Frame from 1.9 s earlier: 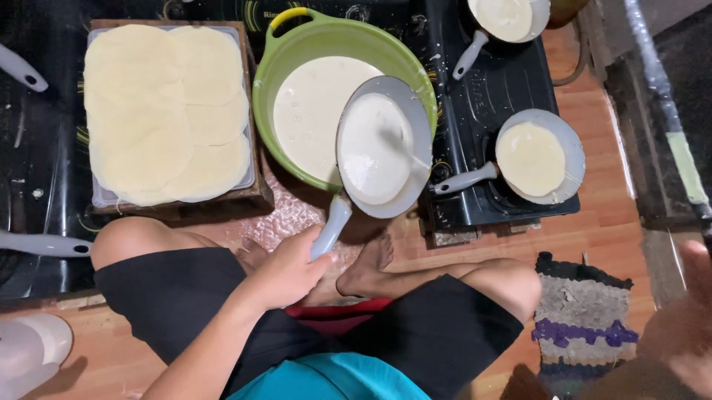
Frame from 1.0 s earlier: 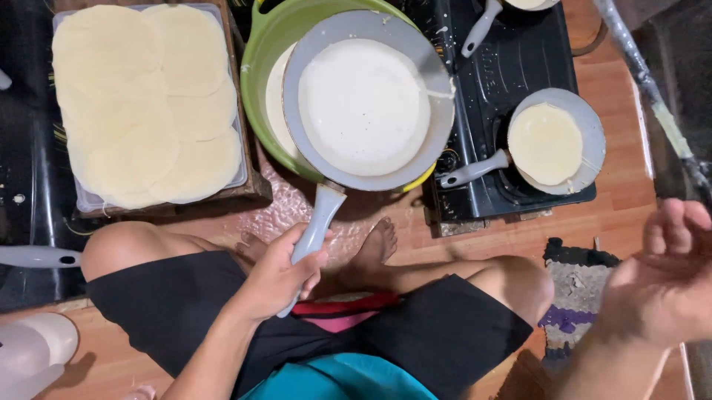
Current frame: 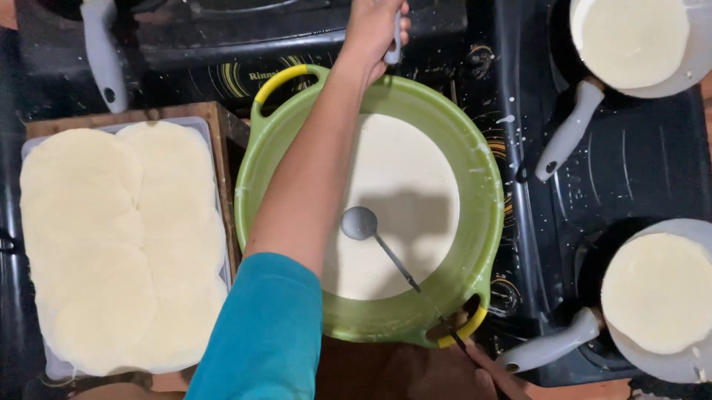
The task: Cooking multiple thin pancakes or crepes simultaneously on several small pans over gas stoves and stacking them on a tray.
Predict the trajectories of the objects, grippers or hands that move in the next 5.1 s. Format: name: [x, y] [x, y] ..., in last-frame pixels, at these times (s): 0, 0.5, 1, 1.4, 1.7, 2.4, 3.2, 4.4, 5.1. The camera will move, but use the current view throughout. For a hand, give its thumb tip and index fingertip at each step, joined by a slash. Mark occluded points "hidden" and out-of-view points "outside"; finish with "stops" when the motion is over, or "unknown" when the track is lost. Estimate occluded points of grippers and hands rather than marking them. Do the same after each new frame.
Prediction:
long-handled ladle: [403, 272] [402, 266] [427, 261] [438, 308] [445, 327] outside outside outside outside
small grey frying pan: [102, 50] [102, 50] [125, 69] [110, 188] [228, 303] [405, 352] [360, 353] [352, 390] [211, 181]
left hand: outside/[406, 9] [252, 19]/[238, 14] [106, 29]/[116, 32] [131, 335]/[145, 311] outside outside outside outside outside/[198, 399]
right hand: [479, 378]/[464, 347] [480, 371]/[467, 344] [494, 373]/[491, 347] [505, 348]/[484, 335] [528, 368]/[506, 354] outside outside outside outside

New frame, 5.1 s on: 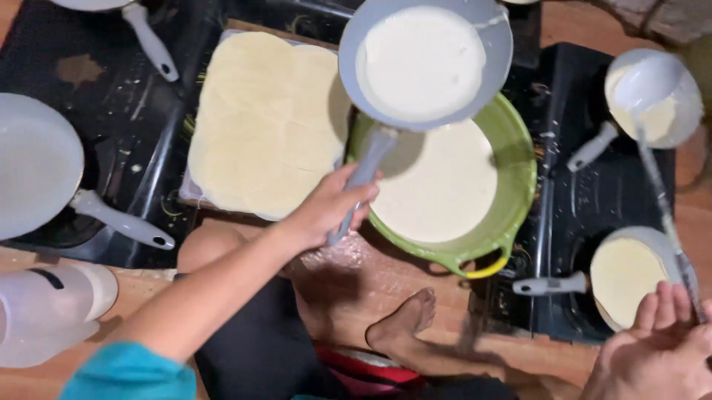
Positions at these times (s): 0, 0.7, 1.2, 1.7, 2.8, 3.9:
long-handled ladle: [656, 183] [518, 188] [465, 190] [466, 216] [535, 233] [582, 288]
small grey frying pan: [425, 61] outside [337, 8] stops
small grey frying pan: [106, 6] [106, 6] [106, 6] [137, 99] [432, 167] [453, 197]
left hand: [373, 187]/[380, 173] outside [150, 49]/[151, 61] [156, 73]/[163, 78] [398, 268]/[383, 256] [402, 267]/[396, 271]

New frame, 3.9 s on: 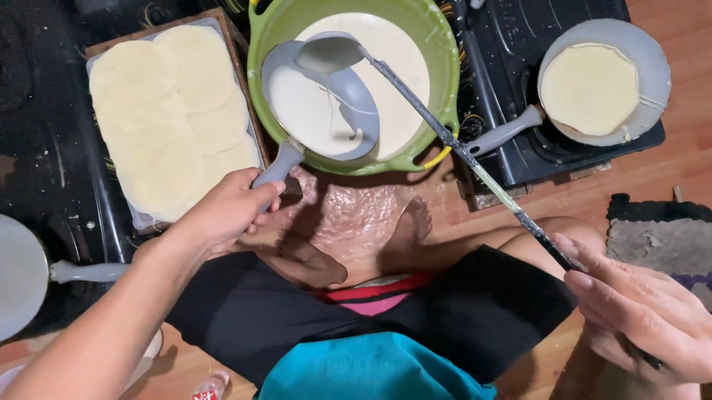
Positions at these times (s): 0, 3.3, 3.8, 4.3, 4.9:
long-handled ladle: [436, 128] [431, 90] [366, 110] [374, 110] [387, 99]
small grey frying pan: [320, 98] outside stops
small grey frying pan: [2, 249] [2, 249] [3, 252] outside [214, 59]
left hand: [277, 190]/[276, 197] outside [73, 252]/[82, 245] outside [230, 185]/[217, 174]
right hand: [574, 302]/[576, 276] [515, 113]/[504, 120] [409, 119]/[404, 118] [424, 117]/[417, 118] [456, 100]/[440, 102]

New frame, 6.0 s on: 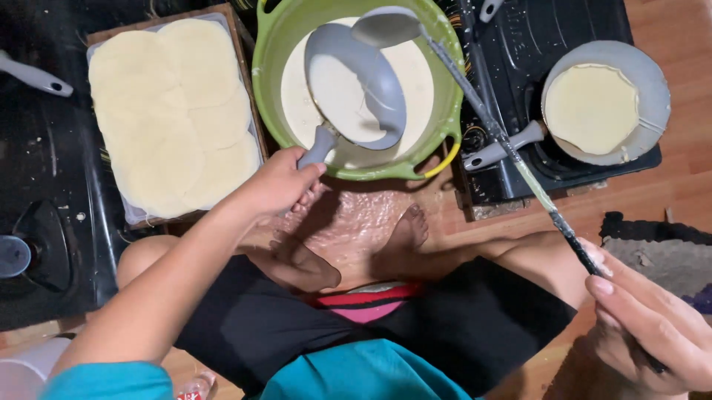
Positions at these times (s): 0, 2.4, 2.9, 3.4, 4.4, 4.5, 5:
long-handled ladle: [489, 122] hidden hidden [395, 139] [366, 136] [362, 146] [323, 108]
small grey frying pan: [354, 87] outside outside outside outside stops
left hand: [318, 170]/[323, 170] [16, 276]/[0, 270] [48, 286]/[49, 287] [62, 273]/[62, 276] [262, 232]/[272, 180] [276, 214]/[287, 181] [306, 193]/[306, 178]

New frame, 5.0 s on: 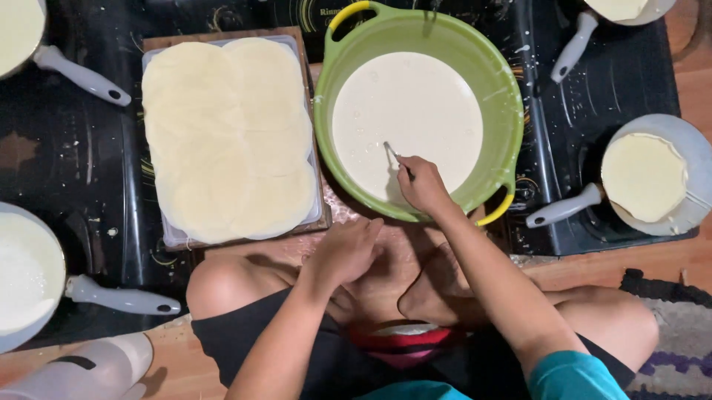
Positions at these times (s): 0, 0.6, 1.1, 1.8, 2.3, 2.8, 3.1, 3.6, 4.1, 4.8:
long-handled ladle: [397, 159] [405, 194] [412, 194] [367, 147] [376, 175] [396, 193] [463, 155] [445, 147] [453, 153] [408, 208]
left hand: [376, 252]/[375, 233] [367, 229]/[368, 209] [365, 247]/[367, 216] [366, 250]/[377, 199] [366, 259]/[360, 250] [369, 261]/[366, 254] [372, 265]/[368, 251] [374, 270]/[367, 257] [359, 249]/[357, 249] [358, 256]/[358, 245]
right hand: [405, 168]/[399, 161] [433, 192]/[419, 191] [434, 190]/[422, 187] [384, 156]/[376, 153] [395, 180]/[387, 177] [418, 199]/[405, 195] [476, 171]/[467, 176] [460, 167]/[450, 170] [472, 170]/[461, 177] [419, 215]/[409, 212]

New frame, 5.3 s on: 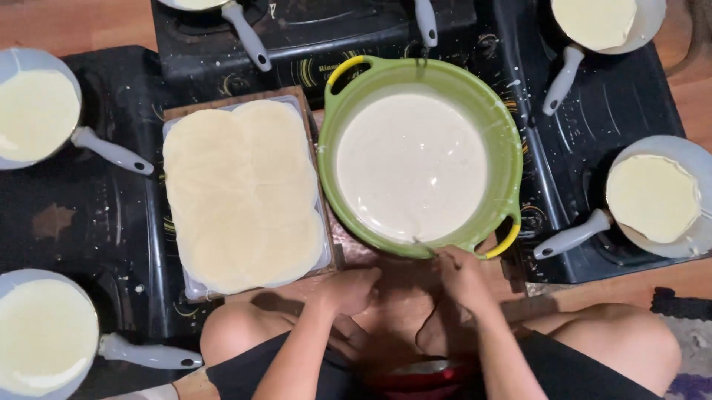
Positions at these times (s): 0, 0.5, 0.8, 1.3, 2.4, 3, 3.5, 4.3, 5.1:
long-handled ladle: [432, 251] [429, 209] [469, 197] [470, 189] [419, 229] stops
left hand: [371, 295]/[371, 286] [361, 306]/[363, 289] [373, 317]/[370, 298] [354, 348]/[349, 321] [332, 286]/[325, 266] [342, 286]/[327, 264] [339, 286]/[325, 264] unknown
right hand: [435, 253]/[427, 255] [434, 229]/[433, 230] [489, 246]/[484, 247] [485, 243]/[484, 248] [434, 258]/[429, 252] [431, 259]/[427, 254] [428, 260]/[427, 256] [435, 256]/[430, 253] [438, 259]/[433, 251]

